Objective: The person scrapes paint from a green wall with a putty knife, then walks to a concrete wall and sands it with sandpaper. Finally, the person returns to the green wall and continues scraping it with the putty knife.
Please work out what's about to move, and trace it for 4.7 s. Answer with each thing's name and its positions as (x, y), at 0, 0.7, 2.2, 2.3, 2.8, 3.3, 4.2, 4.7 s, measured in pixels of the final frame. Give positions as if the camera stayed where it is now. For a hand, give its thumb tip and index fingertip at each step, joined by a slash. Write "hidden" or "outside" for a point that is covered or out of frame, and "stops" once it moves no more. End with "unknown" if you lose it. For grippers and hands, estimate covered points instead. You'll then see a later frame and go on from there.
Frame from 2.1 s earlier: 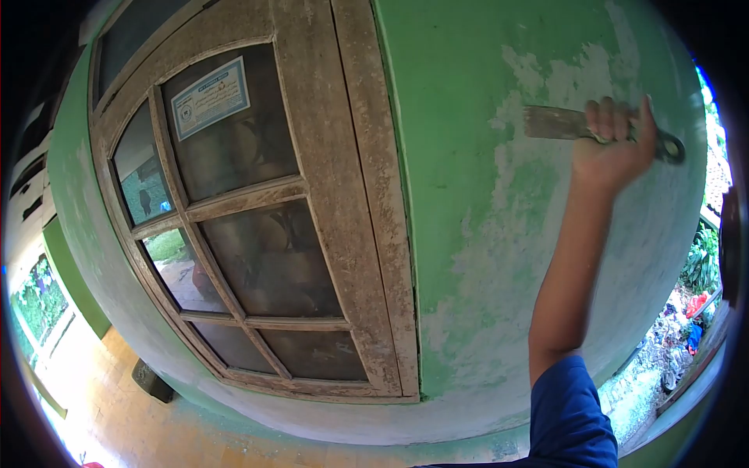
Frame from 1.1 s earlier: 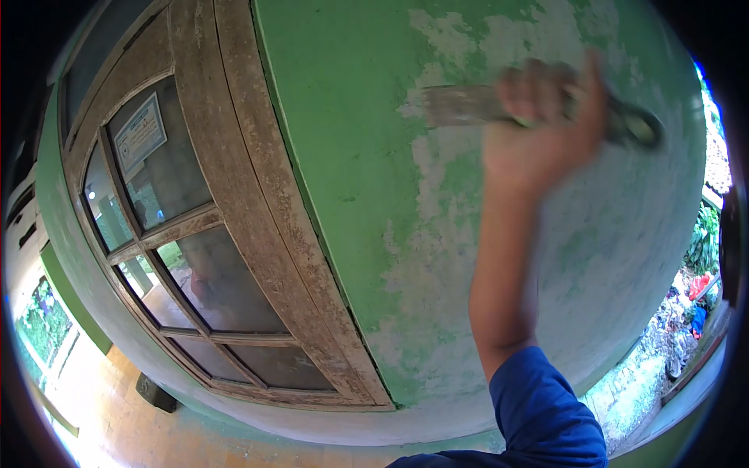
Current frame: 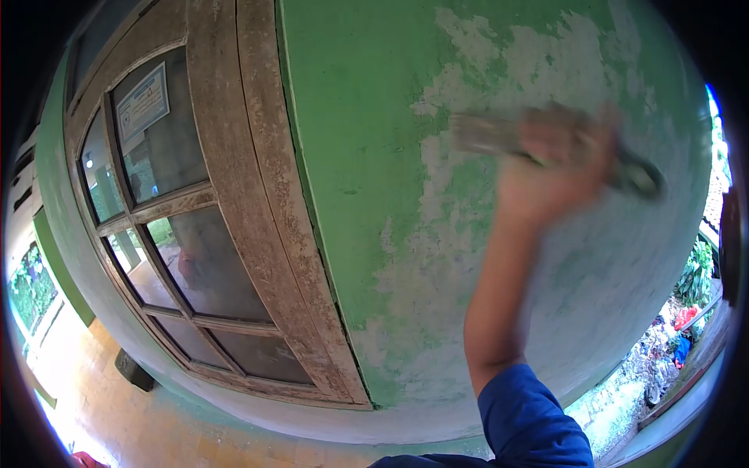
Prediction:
putty knife with green handle: (559, 144) (527, 134) (612, 243) (564, 212) (513, 269) (437, 433) (435, 430) (403, 431)
folded piece of sandpaper: hidden hidden hidden hidden hidden (357, 443) (329, 386) (324, 380)
left hand: (319, 451)/(316, 453) (318, 464)/(315, 466) outside outside (328, 464)/outside (367, 444)/(359, 443) (335, 388)/(335, 381) (314, 383)/(325, 377)
right hand: (631, 136)/(604, 166) (595, 96)/(582, 130) (677, 241)/(644, 253) (635, 206)/(604, 223) (598, 262)/(542, 250) (423, 425)/(433, 424) (436, 435)/(432, 432) (402, 423)/(396, 432)

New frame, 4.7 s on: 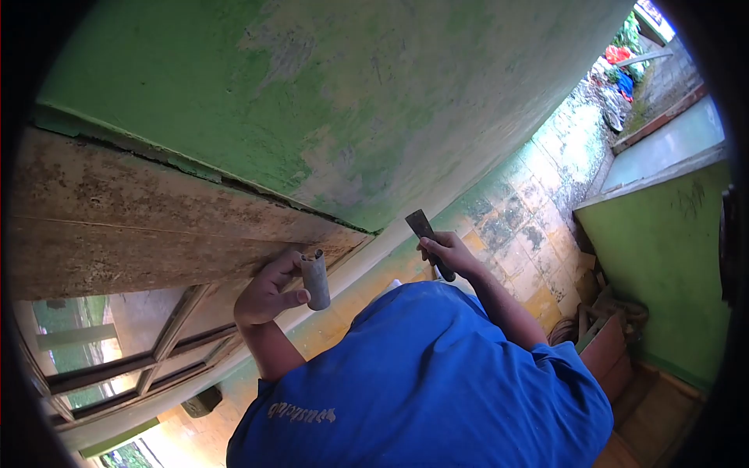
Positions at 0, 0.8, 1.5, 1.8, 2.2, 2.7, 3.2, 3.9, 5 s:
putty knife with green handle: (431, 246) (424, 242) (421, 227) (416, 220) (410, 222) (405, 229) (408, 229) (399, 221) (391, 260)
folded piece of sandpaper: (315, 281) (316, 290) (315, 296) stops
left hand: (309, 298)/(311, 274) (303, 312)/(315, 284) (297, 316)/(314, 288) (297, 314)/(313, 289) (298, 316)/(314, 290) (297, 316)/(312, 291) (301, 317)/(315, 293) (299, 316)/(311, 296) (301, 306)/(312, 289)
right hand: (424, 238)/(424, 251) (415, 218)/(421, 244) (414, 207)/(419, 236) (409, 199)/(412, 233) (403, 194)/(407, 231) (400, 200)/(404, 240) (405, 196)/(406, 236) (396, 182)/(399, 226) (376, 226)/(388, 262)

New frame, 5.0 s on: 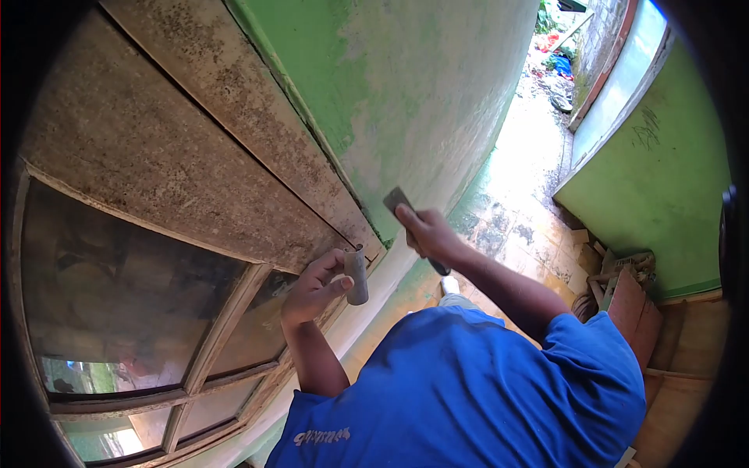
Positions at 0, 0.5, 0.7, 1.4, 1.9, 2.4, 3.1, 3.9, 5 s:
putty knife with green handle: (417, 230) (397, 217) (396, 209) (387, 257) (405, 239) (427, 237) (400, 245) (409, 246) (396, 221)
folded piece of sandpaper: (356, 276) (355, 292) (361, 296) (405, 308) (439, 247) (465, 230) (477, 182) stops
left hand: (350, 282)/(355, 268) (349, 296)/(355, 282) (357, 300)/(362, 287) (404, 283)/(391, 268) (424, 229)/(430, 230) (435, 225)/(445, 233) (390, 233)/(415, 251) (398, 233)/(423, 250) (381, 206)/(409, 231)
right hand: (398, 202)/(414, 235) (379, 190)/(397, 227) (379, 182)/(395, 223) (376, 246)/(388, 266) (441, 241)/(423, 226) (472, 235)/(464, 228) (480, 172)/(481, 174) stops

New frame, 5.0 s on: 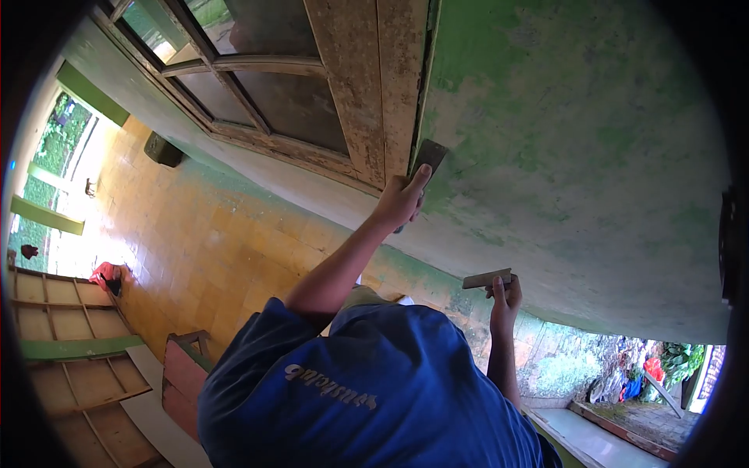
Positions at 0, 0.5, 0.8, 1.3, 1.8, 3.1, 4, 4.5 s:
putty knife with green handle: (415, 187) (420, 184) (420, 165) (426, 144) (368, 260) (152, 328) (102, 281) (91, 231)
folded piece of sandpaper: (487, 278) (491, 284) (491, 285) (492, 288) (443, 301) (147, 308) (100, 267) (93, 219)
left hand: (425, 167)/(411, 204) (428, 162)/(414, 200) (421, 142)/(417, 190) (430, 108)/(431, 164) (362, 231)/(380, 268) (144, 316)/(154, 314) (99, 271)/(102, 269) (90, 222)/(94, 222)

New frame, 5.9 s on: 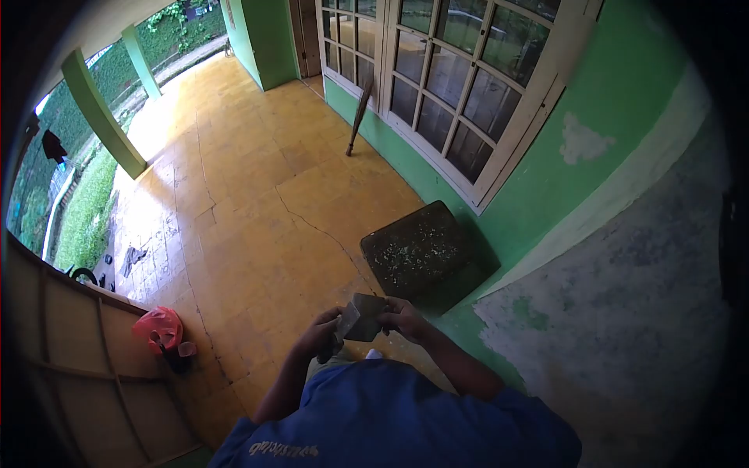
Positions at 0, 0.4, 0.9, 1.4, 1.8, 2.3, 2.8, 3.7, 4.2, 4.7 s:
putty knife with green handle: (341, 332) (345, 260) (352, 200) (403, 169) (510, 136) (545, 127) (584, 129) hidden hidden hidden
folded piece of sandpaper: (365, 317) (372, 255) (379, 203) (422, 173) (523, 146) (559, 134) (601, 131) (597, 87) (581, 80) (580, 82)
left hand: (342, 318)/(350, 315) (357, 249)/(361, 250) (369, 194)/(370, 197) (416, 166)/(418, 171) (520, 139)/(523, 144) (551, 124)/(554, 130) (590, 122)/(594, 127) (594, 84)/(598, 88) (579, 77)/(583, 82) (578, 78)/(581, 85)
right hand: (380, 317)/(374, 308) (384, 258)/(385, 256) (389, 208)/(392, 206) (488, 172)/(493, 172) (626, 174)/(630, 175) (592, 153)/(596, 155) (562, 123)/(576, 137) unknown

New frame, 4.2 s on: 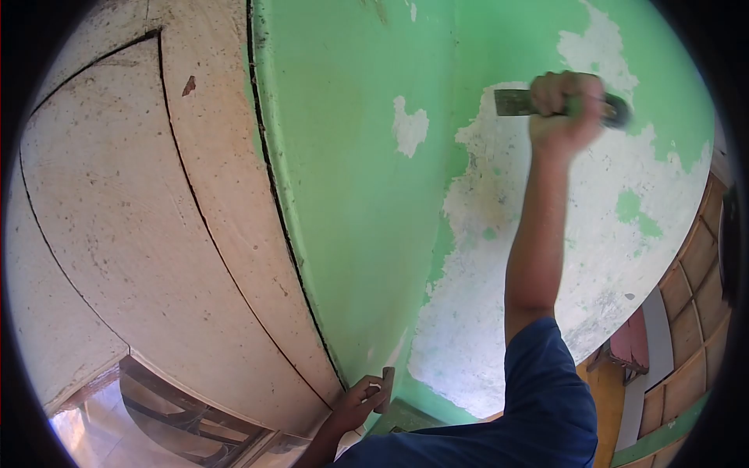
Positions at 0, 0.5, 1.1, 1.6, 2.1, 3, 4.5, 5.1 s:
putty knife with green handle: (561, 105) (545, 123) (542, 128) (519, 124) (547, 149) (527, 150) (526, 156) (524, 158)
right hand: (583, 80)/(567, 90) (566, 107)/(561, 117) (551, 104)/(552, 117) (517, 96)/(521, 106) (556, 131)/(557, 138) (536, 132)/(540, 141) (542, 143)/(536, 154) (519, 131)/(524, 135)

